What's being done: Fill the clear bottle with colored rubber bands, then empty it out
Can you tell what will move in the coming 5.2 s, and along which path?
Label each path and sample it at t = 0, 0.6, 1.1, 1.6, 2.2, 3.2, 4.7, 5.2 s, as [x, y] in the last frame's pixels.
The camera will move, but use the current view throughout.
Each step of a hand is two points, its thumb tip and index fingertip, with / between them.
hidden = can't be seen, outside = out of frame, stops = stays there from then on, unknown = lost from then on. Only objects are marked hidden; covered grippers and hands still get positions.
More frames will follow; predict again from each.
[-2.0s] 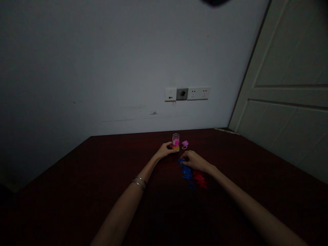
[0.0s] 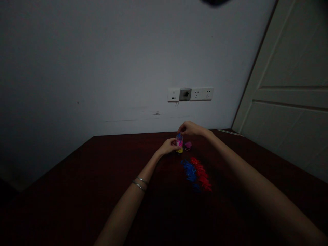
bunch of blue rubber bands: hidden hidden hidden hidden [191, 168] [185, 163] [181, 134] [181, 137]
left hand: [182, 148]/[180, 144] [180, 151]/[179, 143] [189, 146]/[191, 144] [186, 165]/[192, 162] [192, 174]/[192, 169] [182, 164]/[185, 163] [182, 135]/[182, 133] [182, 137]/[183, 135]
right hand: [181, 135]/[178, 135] [190, 139]/[187, 139] [203, 151]/[199, 150] stops

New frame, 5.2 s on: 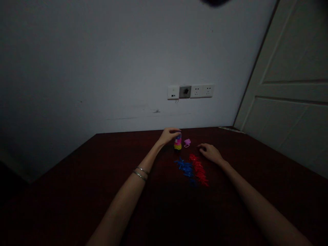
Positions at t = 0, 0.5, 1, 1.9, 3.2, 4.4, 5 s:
bunch of blue rubber bands: hidden hidden hidden [183, 166] [181, 132] [177, 133] hidden
left hand: [180, 134]/[181, 131] [181, 138]/[180, 130] [180, 145]/[176, 139] [181, 149]/[179, 144] [162, 142]/[164, 141] stops
right hand: [201, 150]/[197, 147] [201, 150]/[198, 148] [187, 155]/[184, 148] [186, 169]/[183, 167] [182, 133]/[181, 133] [180, 131]/[178, 131] [202, 143]/[202, 144]

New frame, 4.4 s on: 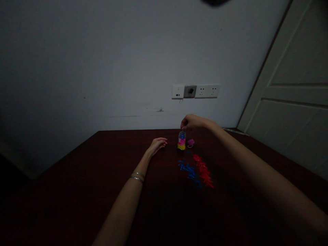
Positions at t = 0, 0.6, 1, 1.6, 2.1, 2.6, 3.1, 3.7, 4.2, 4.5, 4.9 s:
bunch of blue rubber bands: hidden hidden hidden hidden hidden hidden [185, 166] [185, 166] [185, 152] [184, 134] [182, 134]
left hand: [165, 142]/[167, 140] [166, 142]/[167, 141] [170, 140]/[170, 145] [187, 156]/[187, 157] [190, 155]/[188, 156] [185, 158]/[184, 159] [188, 174]/[188, 165] [180, 167]/[184, 167] [181, 150]/[183, 150] [182, 134]/[185, 134] [183, 131]/[185, 131]
right hand: [185, 131]/[182, 131] [206, 144]/[206, 144] stops

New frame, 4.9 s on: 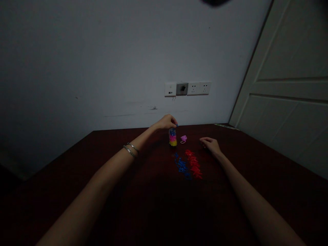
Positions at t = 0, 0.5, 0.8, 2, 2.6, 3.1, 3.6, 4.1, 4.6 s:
left hand: [174, 127]/[177, 127] [174, 129]/[176, 129] [173, 129]/[176, 129] [166, 130]/[168, 134] [164, 136]/[165, 140] stops
right hand: [200, 140]/[200, 140] [200, 140]/[200, 140] [200, 139]/[200, 140] [199, 139]/[199, 141] [185, 149]/[182, 150] [182, 160]/[174, 154] [185, 169]/[178, 163] [184, 166]/[179, 165] [182, 162]/[177, 162]

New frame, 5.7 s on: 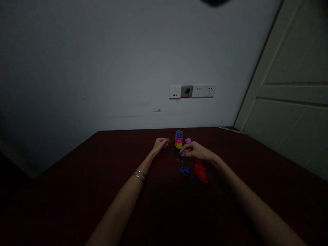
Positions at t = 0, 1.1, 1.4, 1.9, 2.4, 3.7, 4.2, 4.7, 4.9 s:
bunch of blue rubber bands: [182, 154] [179, 130] [179, 132] [179, 132] [180, 134] hidden hidden hidden hidden
left hand: [169, 139]/[170, 143] [183, 145]/[182, 143] stops
right hand: [183, 155]/[180, 154] [181, 132]/[178, 130] stops

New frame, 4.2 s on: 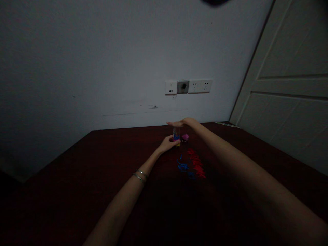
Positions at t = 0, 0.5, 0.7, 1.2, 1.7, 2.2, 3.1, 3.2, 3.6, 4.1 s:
bunch of blue rubber bands: hidden hidden hidden hidden hidden [182, 166] [183, 165] [183, 165] [183, 167] [181, 150]
left hand: [181, 142]/[179, 139] [181, 142]/[179, 139] [181, 142]/[179, 139] [175, 144]/[172, 138] [168, 149]/[169, 148] [167, 149]/[168, 150] [183, 169]/[186, 165] [183, 168]/[186, 166] [181, 167]/[182, 167] [177, 150]/[180, 151]
right hand: [165, 127]/[171, 128] [166, 122]/[173, 126] [166, 120]/[175, 131] [174, 114]/[179, 127] [195, 130]/[195, 138] [201, 137]/[199, 142] stops

